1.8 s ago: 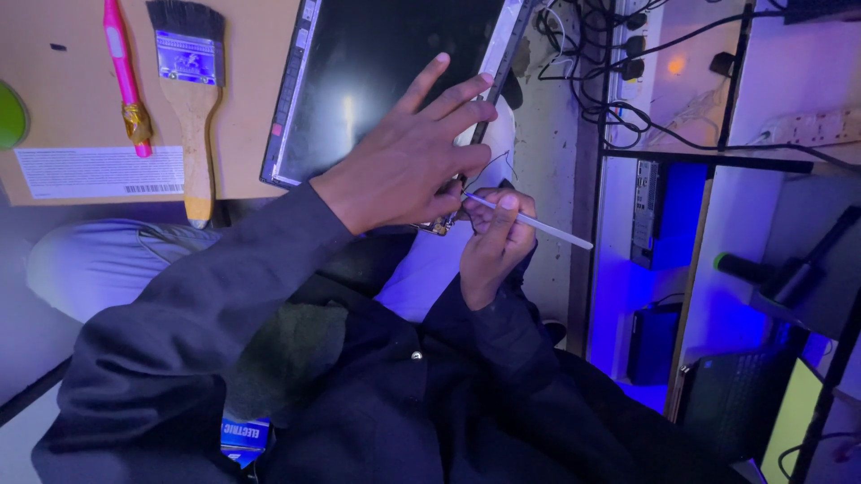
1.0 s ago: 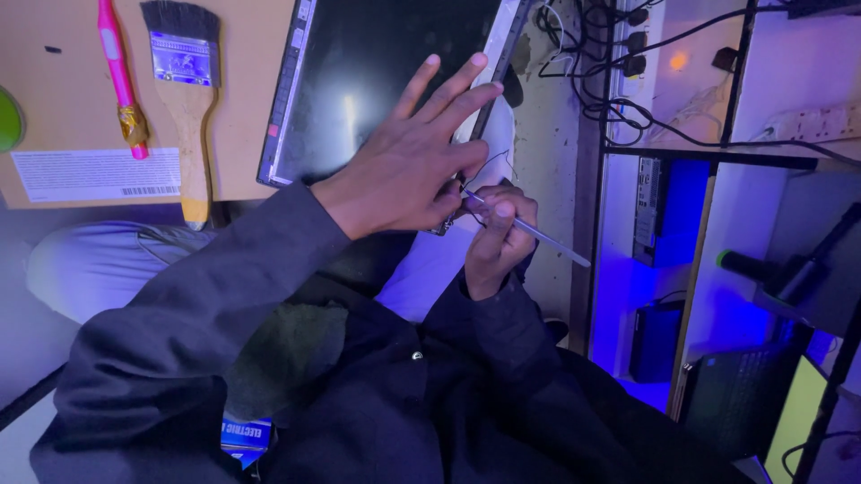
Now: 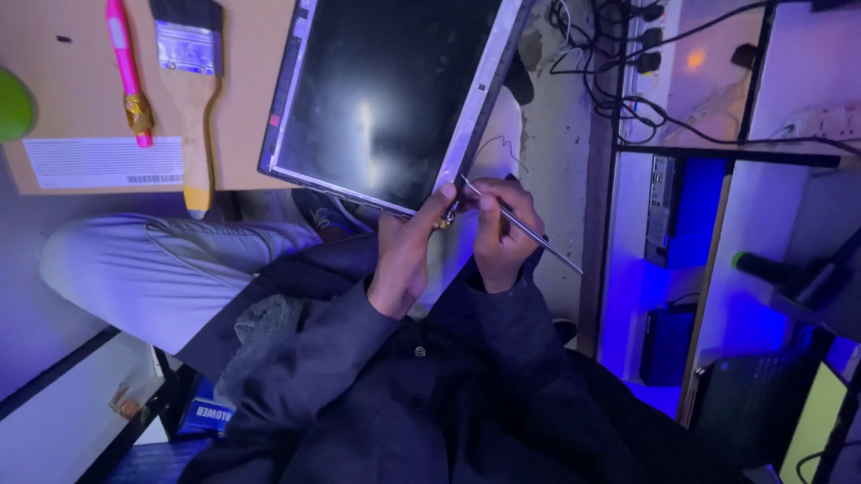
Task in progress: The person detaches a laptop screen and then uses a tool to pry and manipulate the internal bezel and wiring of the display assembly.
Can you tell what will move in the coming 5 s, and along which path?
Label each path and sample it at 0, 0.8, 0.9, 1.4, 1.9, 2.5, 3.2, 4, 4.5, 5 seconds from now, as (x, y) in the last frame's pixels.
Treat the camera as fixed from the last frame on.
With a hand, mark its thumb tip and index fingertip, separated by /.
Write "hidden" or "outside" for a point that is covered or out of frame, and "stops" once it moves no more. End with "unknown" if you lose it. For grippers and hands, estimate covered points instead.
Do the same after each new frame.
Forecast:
laptop display panel: (390, 87) (389, 95) (388, 98) (389, 98) (389, 100) (393, 96) (394, 104) stops
curved metal tweezers: (522, 226) (520, 234) (524, 235) (522, 230) (512, 242) (530, 227) (525, 215) (505, 239) (518, 231) (511, 234)
left hand: (456, 184)/(444, 173) (454, 188)/(443, 184) (455, 190)/(442, 185) (454, 188)/(442, 183) (455, 189)/(440, 185) (458, 186)/(443, 177) (448, 200)/(445, 191) (440, 196)/(436, 191) (445, 197)/(442, 193) (449, 197)/(444, 191)
right hand: (487, 191)/(483, 189) (477, 205)/(474, 197) (478, 206)/(473, 198) (474, 203)/(472, 195) (467, 203)/(464, 199) (476, 199)/(476, 192) (462, 200)/(467, 193) (451, 213)/(454, 203) (462, 208)/(464, 201) (459, 203)/(461, 200)

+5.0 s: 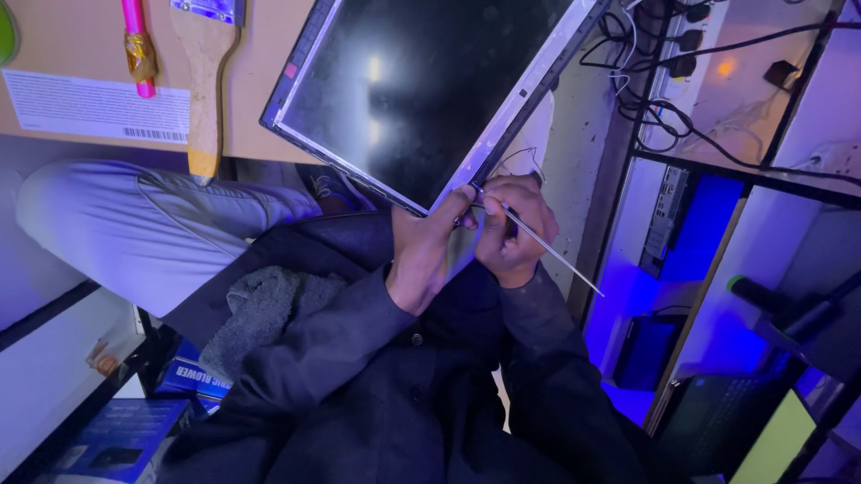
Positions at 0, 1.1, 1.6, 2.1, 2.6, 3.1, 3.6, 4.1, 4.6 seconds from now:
laptop display panel: (425, 81) (432, 73) (437, 62) stops
curved metal tweezers: (540, 241) (556, 229) (559, 229) (552, 223) (549, 231) (554, 232) (552, 228) (552, 235) (504, 248)
left hand: (473, 189)/(469, 182) (481, 183)/(477, 177) (476, 176)/(467, 174) (476, 174)/(465, 167) (480, 174)/(463, 164) (477, 181)/(465, 172) (478, 175)/(466, 171) (453, 177)/(453, 170) (463, 195)/(466, 184)
right hand: (489, 202)/(489, 197) (509, 189)/(497, 197) (514, 191)/(508, 190) (511, 184)/(506, 184) (510, 188)/(505, 188) (512, 188)/(507, 190) (510, 186)/(505, 189) (519, 197)/(509, 194) (471, 214)/(479, 203)

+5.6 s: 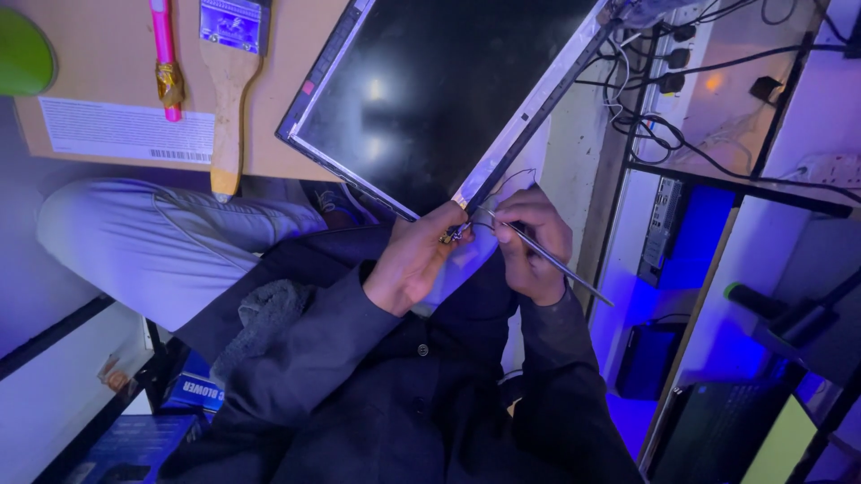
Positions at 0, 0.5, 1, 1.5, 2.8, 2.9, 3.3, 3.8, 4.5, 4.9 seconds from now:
laptop display panel: (437, 89) (434, 88) (439, 87) (437, 88) (441, 82) (447, 83) (449, 87) (454, 87) (459, 73) (458, 67)
curved metal tweezers: (550, 258) (539, 243) (548, 240) (549, 243) (527, 229) (528, 230) (534, 241) (534, 246) (529, 252) (519, 261)
left hand: (471, 221)/(462, 211) (470, 222)/(463, 211) (472, 216)/(466, 208) (457, 208)/(463, 209) (476, 224)/(467, 211) (479, 224)/(471, 214) (478, 225)/(470, 222) (483, 226)/(459, 226) (493, 221)/(470, 229) (487, 238)/(466, 216)
right hand: (503, 226)/(498, 211) (493, 221)/(496, 214) (496, 213)/(496, 213) (497, 217)/(499, 215) (507, 215)/(483, 210) (507, 214)/(485, 209) (512, 218)/(496, 209) (513, 220)/(494, 218) (511, 251)/(489, 217) (489, 232)/(481, 225)

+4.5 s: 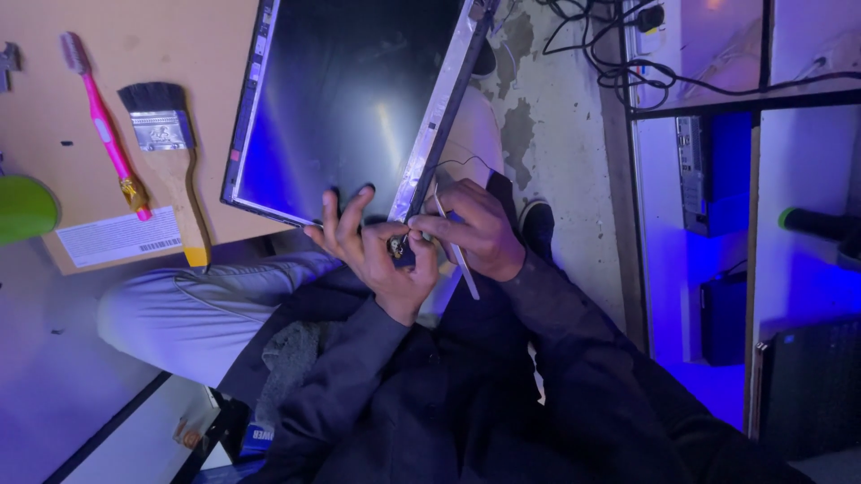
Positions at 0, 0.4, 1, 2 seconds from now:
curved metal tweezers: (456, 247) (453, 258) (465, 258) (534, 265)
left hand: (415, 227)/(404, 240) (416, 244)/(399, 229) (404, 260)/(365, 270) (381, 253)/(380, 251)
right hand: (432, 251)/(413, 224) (414, 238)/(408, 234) (425, 226)/(423, 217) (528, 214)/(504, 198)

